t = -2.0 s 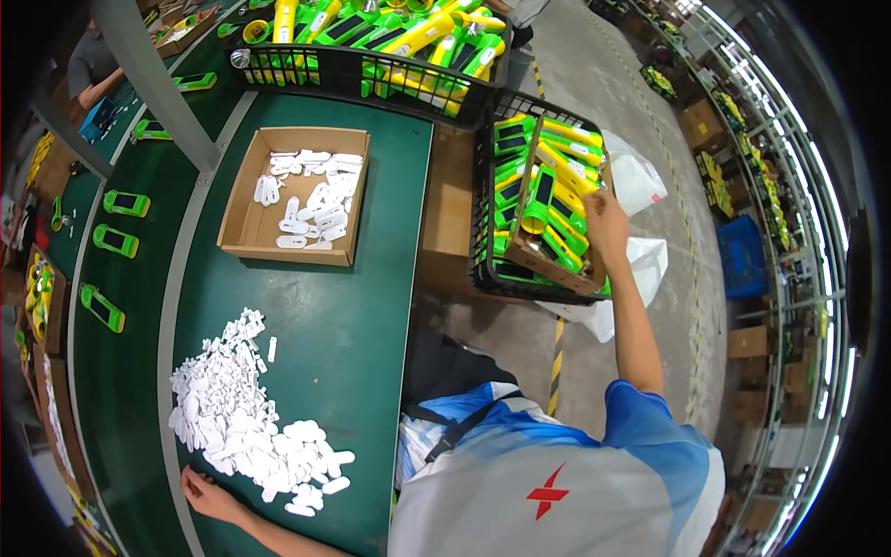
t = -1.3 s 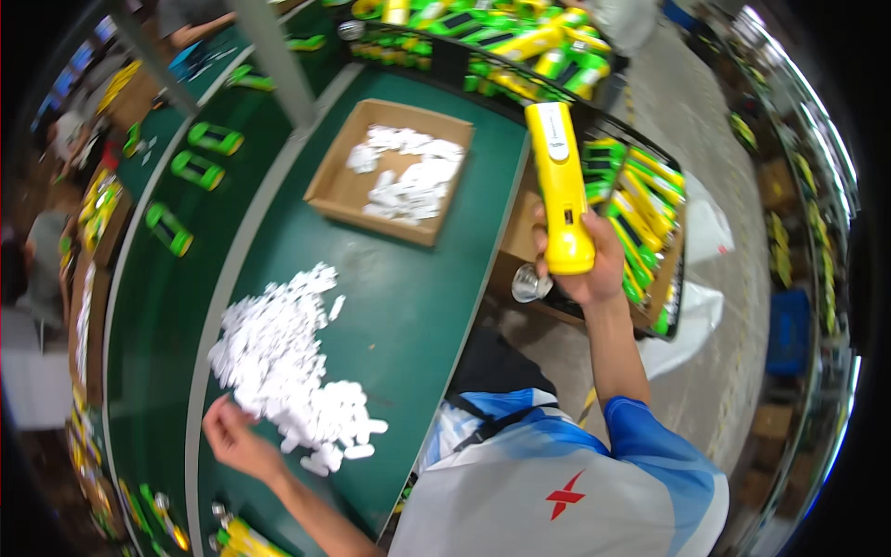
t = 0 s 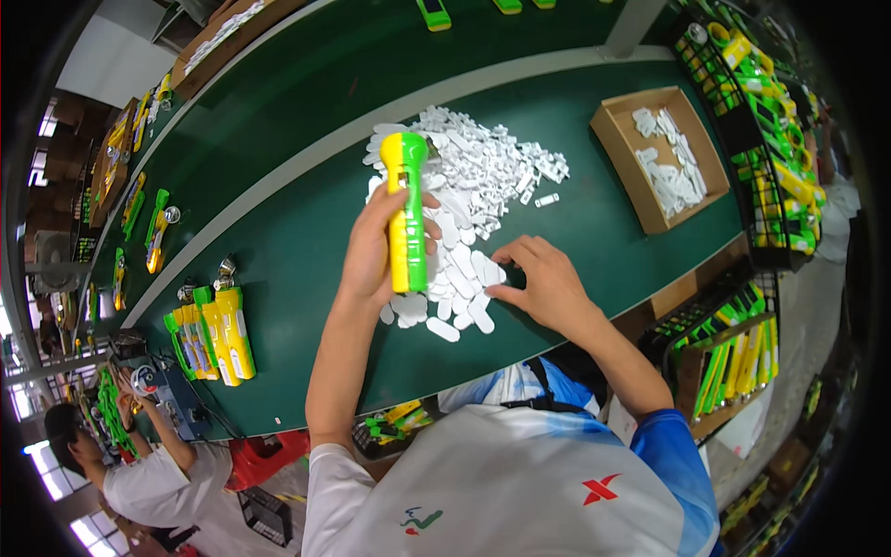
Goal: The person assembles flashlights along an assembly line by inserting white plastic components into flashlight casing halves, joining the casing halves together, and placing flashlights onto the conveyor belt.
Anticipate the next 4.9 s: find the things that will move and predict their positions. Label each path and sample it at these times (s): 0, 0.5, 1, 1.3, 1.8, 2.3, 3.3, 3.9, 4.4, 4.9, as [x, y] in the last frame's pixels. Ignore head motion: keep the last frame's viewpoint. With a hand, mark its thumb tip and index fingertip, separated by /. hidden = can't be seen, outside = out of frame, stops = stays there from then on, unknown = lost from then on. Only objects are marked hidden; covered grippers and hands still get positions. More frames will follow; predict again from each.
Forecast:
yellow and green flashlight: [405, 213] [400, 198] [382, 182] [393, 159] [427, 166] [403, 165] [386, 156] stops
white oval plastic cover: [494, 273] [415, 165] [388, 161] [402, 130] [433, 147] [407, 145] [398, 132] stops
left hand: [401, 192]/[419, 179] [415, 203]/[381, 156] [399, 181]/[365, 141] [408, 156]/[380, 123] [435, 161]/[425, 125] [409, 161]/[400, 124] [422, 177]/[368, 121] [420, 173]/[376, 125] [418, 173]/[373, 122] [423, 170]/[367, 123]
right hand: [498, 288]/[501, 259] [423, 162]/[428, 163] [390, 165]/[411, 168] [400, 108]/[406, 67] [418, 82]/[412, 91] [407, 77]/[413, 79] [396, 123]/[414, 137] [400, 123]/[421, 133] [397, 125]/[422, 134] [395, 120]/[426, 138]

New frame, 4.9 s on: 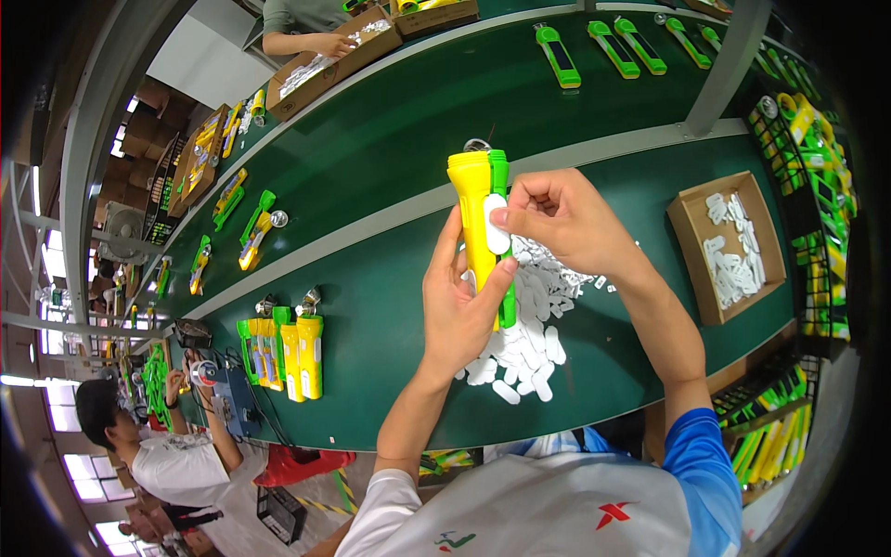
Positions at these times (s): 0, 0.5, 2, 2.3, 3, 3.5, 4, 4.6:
yellow and green flashlight: [486, 237] [490, 237] [503, 232] [506, 221] [505, 226] [502, 224] [535, 250] [499, 270]
white oval plastic cover: [497, 224] [490, 224] [504, 231] [517, 225] [509, 231] [502, 233] [535, 250] [493, 255]
left hand: [513, 261]/[466, 204] [510, 260]/[481, 207] [510, 253]/[485, 207] [519, 257]/[493, 216] [506, 256]/[501, 239] [504, 251]/[500, 241] [531, 305]/[535, 248] [499, 274]/[531, 260]
right hand: [495, 215]/[520, 233] [491, 216]/[509, 181] [497, 204]/[499, 183] [513, 194]/[510, 175] [508, 203]/[514, 196] [503, 206]/[515, 189] [530, 165]/[536, 190] [603, 181]/[603, 188]

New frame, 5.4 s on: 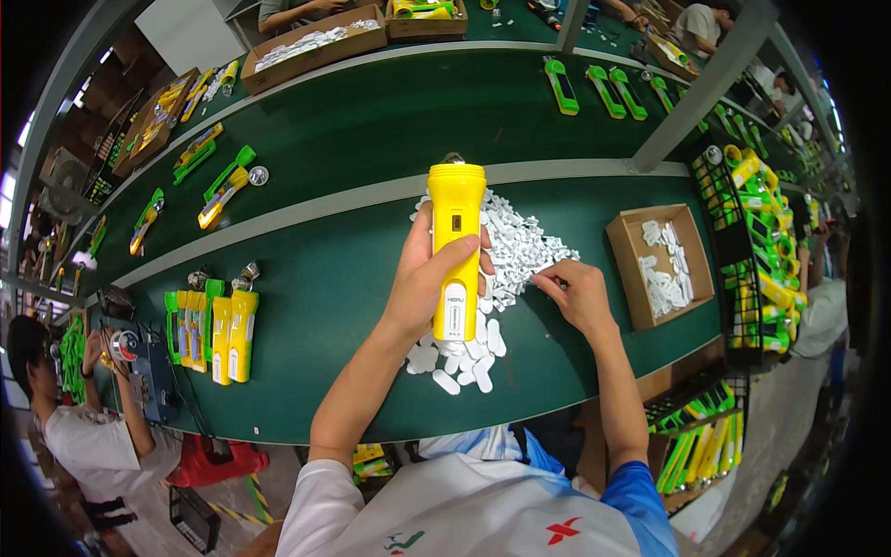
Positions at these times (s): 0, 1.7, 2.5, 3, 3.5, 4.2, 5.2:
yellow and green flashlight: [455, 251] [460, 250] [461, 222] [451, 250] [448, 247] [401, 214] [519, 88]
small white switch piece: [536, 277] hidden hidden hidden hidden [389, 185] hidden
left hand: [474, 241]/[466, 202] [467, 227]/[459, 216] [363, 192]/[379, 177] [358, 188]/[379, 187] [355, 184]/[377, 189] [349, 192]/[365, 164] [365, 202]/[373, 203]
right hand: [539, 279]/[547, 276] [454, 210]/[468, 164] [472, 190]/[439, 189] [457, 205]/[423, 236] [454, 201]/[425, 234] [440, 219]/[418, 251] [514, 113]/[529, 89]

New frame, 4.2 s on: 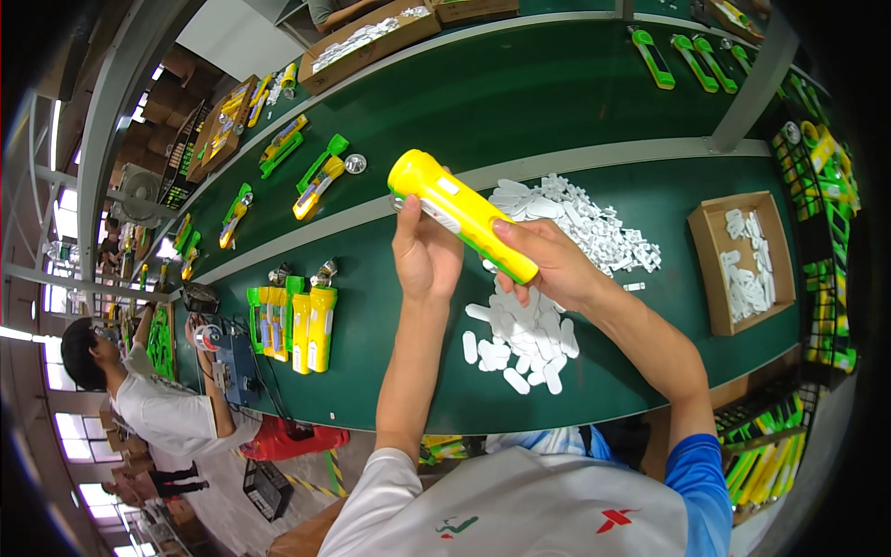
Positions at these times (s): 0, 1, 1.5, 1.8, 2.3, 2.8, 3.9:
yellow and green flashlight: [462, 216] [582, 63] [603, 71] stops
yellow flashlight casing half: [319, 188] [319, 188] [334, 174] [353, 159] [581, 305] [592, 307] [459, 332]
green flashlight casing half: [323, 162] [323, 162] [329, 155] [342, 143] [573, 255] [553, 261] [486, 318]
left hand: [407, 197]/[423, 165] [435, 197]/[444, 197] [340, 189]/[320, 171] [365, 187]/[344, 173] [569, 341]/[552, 298] [535, 307]/[523, 287] [481, 345]/[471, 330]
right hand: [500, 222]/[482, 253] [583, 92]/[594, 64] [584, 210]/[589, 190] [586, 291]/[584, 284] [591, 279]/[567, 258] [577, 282]/[562, 260] [560, 337]/[563, 340]

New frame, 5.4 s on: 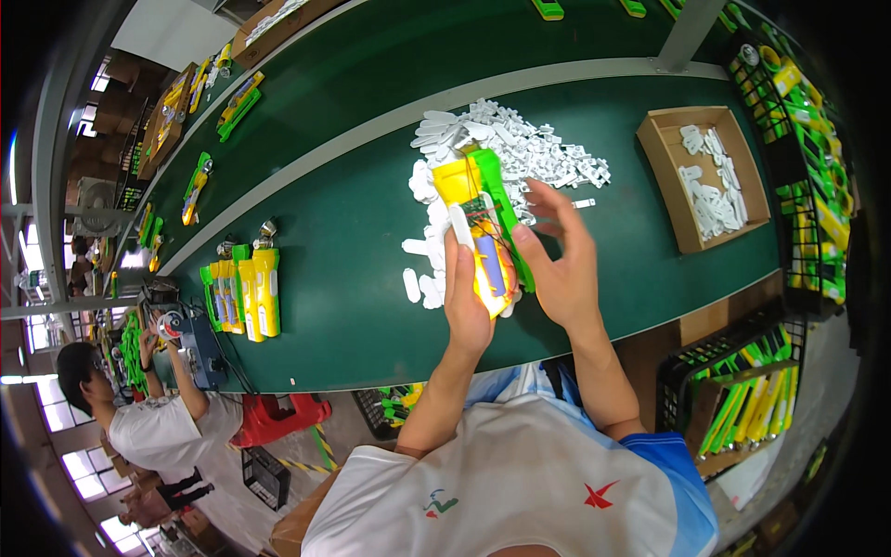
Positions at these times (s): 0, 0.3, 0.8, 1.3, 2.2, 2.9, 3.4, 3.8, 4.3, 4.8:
yellow flashlight casing half: [476, 234] [463, 226] [461, 227] [450, 214] [456, 224] [470, 213] [472, 208] [467, 212] [459, 220] [487, 223]
green flashlight casing half: [504, 216] [491, 199] [491, 189] [483, 199] [503, 203] [511, 200] [507, 199] [501, 200] [500, 208] [528, 207]
white oval plastic cover: [461, 227] [444, 218] [454, 220] [458, 225] [468, 230] [496, 230] [495, 223] [487, 224] [478, 237] [514, 249]
left hand: [459, 246]/[483, 220] [438, 238]/[473, 217] [451, 234]/[466, 216] [460, 239]/[460, 208] [479, 245]/[463, 195] [504, 244]/[479, 196] [508, 237]/[486, 192] [476, 242]/[477, 200] [487, 217]/[474, 179] [531, 230]/[505, 187]
right hand: [517, 229]/[525, 197] [499, 236]/[496, 221] [513, 227]/[506, 202] [501, 239]/[499, 198] [528, 249]/[522, 216] [535, 252]/[531, 219] [535, 250]/[530, 217] [523, 252]/[520, 208] [522, 262]/[518, 210] [542, 269]/[534, 215]

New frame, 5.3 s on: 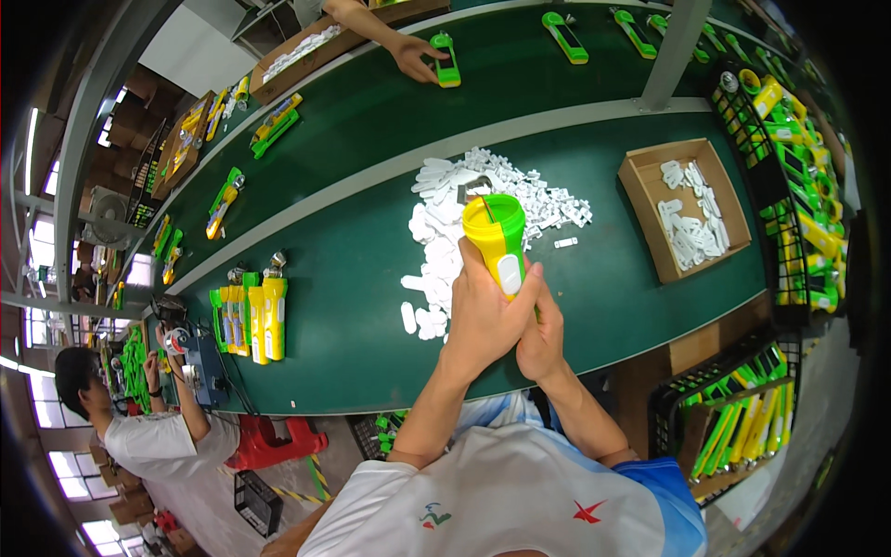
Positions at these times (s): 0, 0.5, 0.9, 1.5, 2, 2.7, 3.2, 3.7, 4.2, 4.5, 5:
yellow flashlight casing half: [486, 251] [486, 281] [481, 289] [431, 204] [437, 194] [402, 205] [396, 191] [394, 194] [403, 196] [402, 201] [412, 209]
green flashlight casing half: [512, 237] [508, 281] [498, 289] [461, 251] [429, 218] [385, 219] [389, 221] [384, 220] [394, 226] stops
white oval plastic cover: [510, 274] [501, 291] [489, 280] hidden hidden hidden hidden hidden hidden hidden hidden
left hand: [526, 270]/[501, 238] [513, 254]/[489, 205] [482, 223]/[451, 204] [415, 137]/[444, 136] [395, 134]/[431, 129] [351, 133]/[400, 134] [363, 132]/[380, 131] [363, 134]/[378, 135] [378, 134]/[394, 137] [361, 140]/[402, 126] [388, 149]/[429, 135]
right hand: [522, 297]/[516, 257] [496, 322]/[503, 270] [485, 315]/[495, 282] [548, 266]/[544, 258] [501, 301]/[502, 274] [492, 304]/[491, 283] [489, 300]/[488, 292] [556, 241]/[560, 227] [521, 219]/[520, 212] [439, 204]/[434, 184] [427, 195]/[420, 181]

